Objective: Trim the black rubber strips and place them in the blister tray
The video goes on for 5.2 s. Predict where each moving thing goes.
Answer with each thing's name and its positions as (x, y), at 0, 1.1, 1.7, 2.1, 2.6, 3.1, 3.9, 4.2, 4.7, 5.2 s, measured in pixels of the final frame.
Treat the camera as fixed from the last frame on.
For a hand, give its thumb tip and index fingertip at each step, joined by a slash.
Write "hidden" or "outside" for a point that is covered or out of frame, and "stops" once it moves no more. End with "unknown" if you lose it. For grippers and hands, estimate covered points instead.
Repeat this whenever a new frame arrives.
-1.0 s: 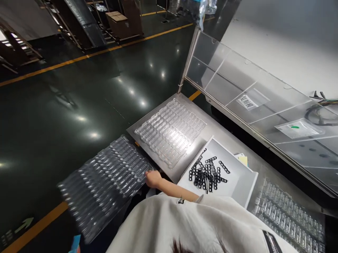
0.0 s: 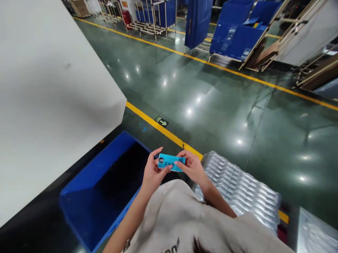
light blue label card: (171, 162) (222, 42) (234, 23) (235, 17) (243, 21) (236, 37) (230, 40) (230, 41) (230, 41) hidden
left hand: (173, 163)/(162, 148) (223, 40)/(219, 45) (234, 22)/(231, 26) (235, 15)/(233, 18) (231, 21)/(230, 24) (228, 39)/(229, 39) (228, 42)/(228, 42) (228, 41)/(229, 41) (224, 43)/(225, 44) (223, 44)/(224, 45)
right hand: (174, 161)/(177, 158) (224, 42)/(225, 42) (235, 22)/(235, 23) (236, 17)/(235, 18) (243, 19)/(242, 22) (236, 36)/(236, 38) (231, 40)/(231, 41) (231, 41)/(231, 42) stops

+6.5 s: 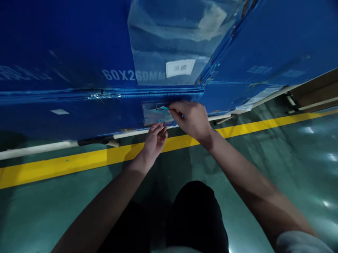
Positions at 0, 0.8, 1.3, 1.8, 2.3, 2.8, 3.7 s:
light blue label card: (164, 110) (163, 113) (165, 115) (165, 116) (164, 118) (158, 121) (156, 122)
right hand: (171, 110)/(168, 111) (173, 108)/(168, 112) (171, 116)/(167, 113) (170, 118)/(166, 113) (168, 119)/(167, 120) (164, 122)/(162, 119) (161, 116)/(158, 117)

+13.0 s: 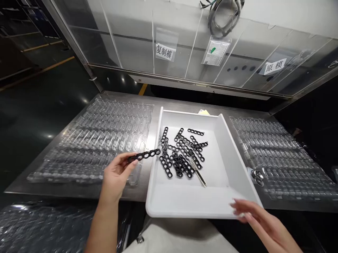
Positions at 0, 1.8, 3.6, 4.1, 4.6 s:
black rubber strip with holes: (144, 155) (118, 126) (107, 116) (98, 106) (103, 107)
slim trimming knife: (197, 173) (194, 164) hidden hidden hidden
left hand: (137, 160)/(134, 154) (122, 129)/(116, 128) (106, 123)/(105, 123) (96, 108)/(91, 109) (120, 118)/(113, 115)
right hand: (238, 207)/(228, 196) (201, 177)/(197, 171) unknown

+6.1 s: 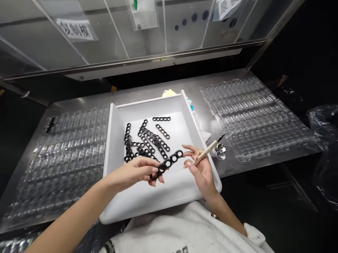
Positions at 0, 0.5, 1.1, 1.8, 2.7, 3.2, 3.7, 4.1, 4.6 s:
black rubber strip with holes: (167, 164) (164, 165) (140, 168) (140, 171) (138, 171) (139, 171) (138, 171) (141, 172) (142, 173)
slim trimming knife: (206, 152) (198, 144) (164, 151) (146, 154) (146, 156) (146, 156) (151, 152) (152, 156) (152, 157)
left hand: (161, 170)/(164, 175) (148, 175)/(148, 160) (123, 156)/(133, 150) (143, 165)/(142, 155) (142, 168)/(140, 153) (142, 168)/(141, 153) (142, 168)/(140, 153) (144, 169)/(145, 154) (145, 169)/(145, 156)
right hand: (189, 160)/(195, 160) (174, 153)/(184, 156) (152, 158)/(155, 163) (148, 157)/(141, 153) (150, 159)/(140, 151) (150, 159)/(140, 151) (155, 152)/(145, 152) (144, 162)/(151, 163) (144, 162)/(152, 164)

